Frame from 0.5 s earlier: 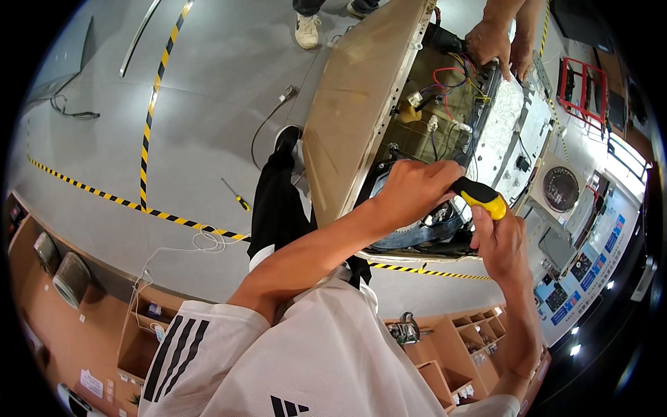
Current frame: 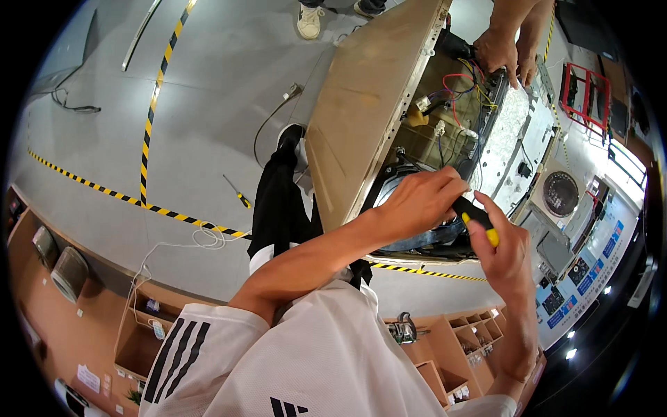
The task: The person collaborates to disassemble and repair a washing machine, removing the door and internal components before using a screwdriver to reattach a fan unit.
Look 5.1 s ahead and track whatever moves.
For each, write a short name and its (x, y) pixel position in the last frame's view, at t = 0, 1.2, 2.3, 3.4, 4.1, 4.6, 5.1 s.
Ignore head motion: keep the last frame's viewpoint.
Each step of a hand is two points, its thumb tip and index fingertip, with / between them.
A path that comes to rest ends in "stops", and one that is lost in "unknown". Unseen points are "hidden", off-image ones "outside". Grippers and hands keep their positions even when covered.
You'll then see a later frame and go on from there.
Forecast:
large screwdriver with yellow and black handle: (465, 207) (486, 195) (473, 209) (463, 197) (468, 207) (473, 207) (506, 233)
left hand: (452, 209)/(460, 191) (437, 180)/(451, 163) (433, 190)/(450, 178) (431, 173)/(440, 169) (402, 142)/(407, 147) (399, 142)/(406, 143) (430, 144)/(430, 134)
right hand: (473, 232)/(482, 193) (479, 210)/(484, 200) (479, 219)/(483, 201) (480, 216)/(487, 193) (483, 225)/(486, 218) (491, 225)/(495, 213) (524, 266)/(537, 247)

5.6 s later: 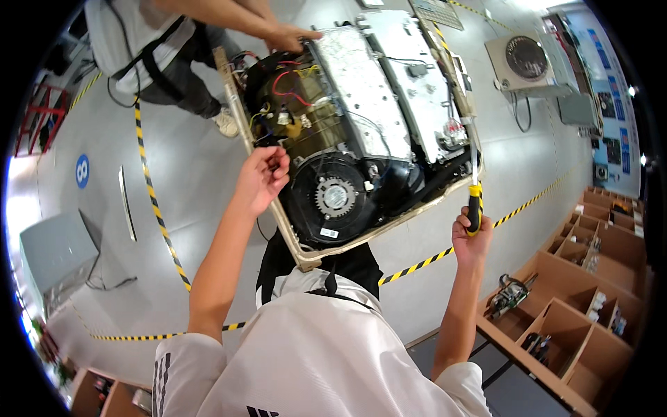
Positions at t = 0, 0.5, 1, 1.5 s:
large screwdriver with yellow and black handle: (475, 192) (458, 169) (477, 162) (467, 203)
left hand: (271, 148)/(279, 154) (287, 208)/(291, 197) (317, 266)/(316, 254) (348, 297)/(349, 272)
right hand: (481, 213)/(472, 207) (469, 181)/(458, 182) (481, 174)/(470, 172) (466, 219)/(459, 211)

